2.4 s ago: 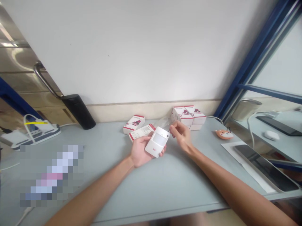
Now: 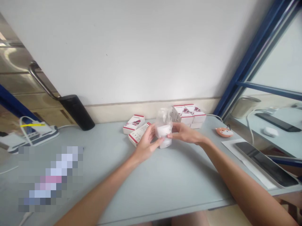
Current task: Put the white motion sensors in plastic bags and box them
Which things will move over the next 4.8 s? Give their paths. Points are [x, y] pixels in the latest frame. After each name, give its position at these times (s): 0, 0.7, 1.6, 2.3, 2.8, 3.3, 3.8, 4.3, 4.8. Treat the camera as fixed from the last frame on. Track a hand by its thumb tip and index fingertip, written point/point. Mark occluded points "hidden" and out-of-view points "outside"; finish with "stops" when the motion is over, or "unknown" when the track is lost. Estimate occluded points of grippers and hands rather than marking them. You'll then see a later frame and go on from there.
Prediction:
white motion sensor: [164, 136] [166, 135] [162, 134] [150, 124] [151, 125] [162, 126] [158, 129] [159, 131] [158, 122]
clear plastic bag: [164, 124] [165, 131] [162, 133] [151, 124] [152, 125] [161, 126] [158, 129] [159, 132] [157, 122]
left hand: [164, 138]/[160, 125] [166, 145]/[165, 134] [164, 137]/[159, 125] [148, 121]/[147, 119] [147, 121]/[145, 118] [158, 135]/[157, 123] [153, 126]/[151, 125] [152, 122]/[158, 123] [157, 124]/[156, 125]
right hand: [166, 136]/[161, 131] [169, 145]/[166, 137] [164, 148]/[160, 140] [165, 129]/[169, 136] [163, 125]/[162, 122] [171, 120]/[172, 123] [166, 122]/[169, 127] [168, 120]/[170, 125] [169, 121]/[170, 124]

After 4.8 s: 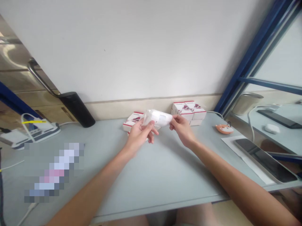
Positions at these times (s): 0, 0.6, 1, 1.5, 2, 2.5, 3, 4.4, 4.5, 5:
white motion sensor: [158, 119] [151, 134] [164, 120] [172, 116] [160, 113] hidden hidden hidden hidden hidden
clear plastic bag: [157, 119] [152, 131] [164, 120] [172, 115] [160, 112] hidden hidden hidden hidden hidden
red and white sensor box: hidden hidden [147, 127] [152, 130] [153, 126] [158, 134] [161, 139] [147, 130] [148, 128] [139, 120]
left hand: [156, 121]/[156, 122] [152, 119]/[151, 127] [151, 129]/[149, 121] [146, 139]/[155, 128] [152, 134]/[157, 125] [162, 134]/[146, 114] [164, 140]/[155, 126] [140, 126]/[138, 122] [140, 128]/[138, 120] [136, 131]/[136, 119]
right hand: [169, 118]/[169, 121] [151, 148]/[147, 125] [158, 130]/[167, 109] [163, 123]/[177, 111] [164, 123]/[163, 114] [164, 124]/[161, 121] [168, 118]/[164, 117] [154, 143]/[145, 130] [150, 139]/[144, 127] [137, 130]/[133, 120]

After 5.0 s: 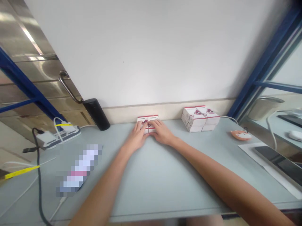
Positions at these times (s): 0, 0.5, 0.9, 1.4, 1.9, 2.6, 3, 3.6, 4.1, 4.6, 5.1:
red and white sensor box: [194, 116] [194, 116] [194, 116] [194, 114] [192, 112] [192, 112] [186, 116] [172, 129] [172, 131] [174, 134] [174, 130]
left hand: [148, 134]/[149, 123] [154, 134]/[156, 126] [152, 131]/[153, 125] [151, 130]/[152, 125] [148, 132]/[151, 125] [149, 132]/[152, 124] [163, 131]/[167, 129] [171, 142]/[168, 130] [177, 146]/[175, 134] [179, 146]/[170, 132] [167, 137]/[170, 129]
right hand: [150, 133]/[147, 124] [189, 121]/[189, 111] [189, 122]/[188, 113] [190, 120]/[189, 114] [190, 122]/[188, 113] [190, 119]/[196, 105] [187, 118]/[191, 107] [178, 128]/[175, 120] [179, 122]/[178, 124] [183, 133]/[174, 125] [181, 137]/[170, 129]

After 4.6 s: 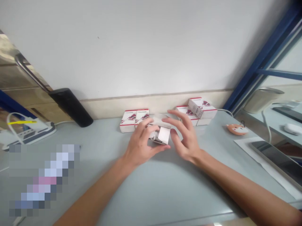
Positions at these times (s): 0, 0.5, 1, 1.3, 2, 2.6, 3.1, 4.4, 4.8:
red and white sensor box: [160, 136] [161, 133] [159, 130] [161, 129] [157, 132] [154, 128] [156, 125] stops
white motion sensor: hidden hidden hidden hidden hidden [152, 129] [155, 123] stops
clear plastic bag: hidden hidden hidden hidden hidden [152, 128] [155, 123] stops
left hand: [169, 147]/[159, 130] [155, 137]/[159, 127] [148, 128]/[143, 130] [164, 142]/[151, 132] [164, 146]/[153, 141] [158, 137]/[149, 130] [158, 137]/[150, 124] [156, 135]/[149, 133] [156, 136]/[149, 130]
right hand: [174, 132]/[163, 123] [172, 136]/[159, 126] [183, 131]/[175, 134] [175, 128]/[168, 127] [165, 132]/[162, 131] [190, 113]/[188, 114] [166, 132]/[160, 128] [193, 113]/[187, 111] [191, 114]/[186, 108]

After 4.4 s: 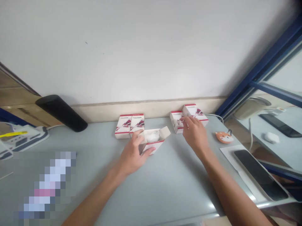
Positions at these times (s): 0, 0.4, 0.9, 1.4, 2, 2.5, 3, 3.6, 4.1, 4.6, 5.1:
red and white sensor box: [152, 141] [153, 140] [154, 144] [157, 142] [156, 151] [157, 158] [153, 163] stops
white motion sensor: [152, 136] [152, 136] hidden hidden [193, 127] [190, 133] [180, 136] [155, 138] [142, 137] [150, 148] [153, 149]
clear plastic bag: [152, 136] [152, 135] hidden hidden [191, 128] [187, 134] [177, 137] [167, 129] [162, 124] [157, 124] [157, 124]
left hand: [150, 146]/[144, 145] [151, 147]/[144, 143] [150, 148]/[155, 150] [152, 147]/[159, 146] [155, 148]/[140, 129] [157, 147]/[153, 132] [162, 151]/[158, 136] [148, 136]/[155, 133] [136, 132]/[146, 126] [145, 143]/[149, 136] [148, 147]/[154, 136]
right hand: [187, 122]/[181, 119] [184, 123]/[180, 116] [163, 138]/[159, 136] [163, 133]/[164, 135] [217, 114]/[212, 118] [210, 117]/[209, 122] [201, 124]/[197, 128] [177, 127]/[176, 127] [169, 128]/[170, 118] [166, 130]/[159, 130] [165, 130]/[162, 134]

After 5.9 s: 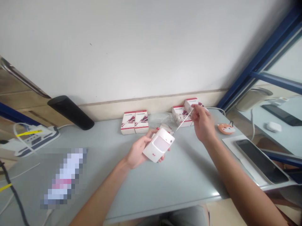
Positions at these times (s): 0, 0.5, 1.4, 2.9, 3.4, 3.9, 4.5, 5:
white motion sensor: [159, 145] [152, 145] [150, 144] [134, 128] [135, 128] [137, 133] [143, 135] [141, 135]
clear plastic bag: [160, 119] [160, 119] [160, 119] [160, 119] [166, 116] [166, 116] [164, 115] [161, 114]
left hand: [153, 139]/[162, 135] [149, 137]/[162, 133] [146, 138]/[159, 132] [127, 126]/[136, 118] [129, 126]/[136, 120] [133, 128]/[145, 123] [138, 129]/[148, 124] [136, 129]/[145, 123]
right hand: [195, 105]/[192, 110] [212, 98]/[210, 101] [213, 103]/[212, 105] [168, 127]/[168, 124] [177, 121]/[171, 114] [185, 117]/[179, 108] [181, 121]/[176, 110] [179, 124]/[176, 110]

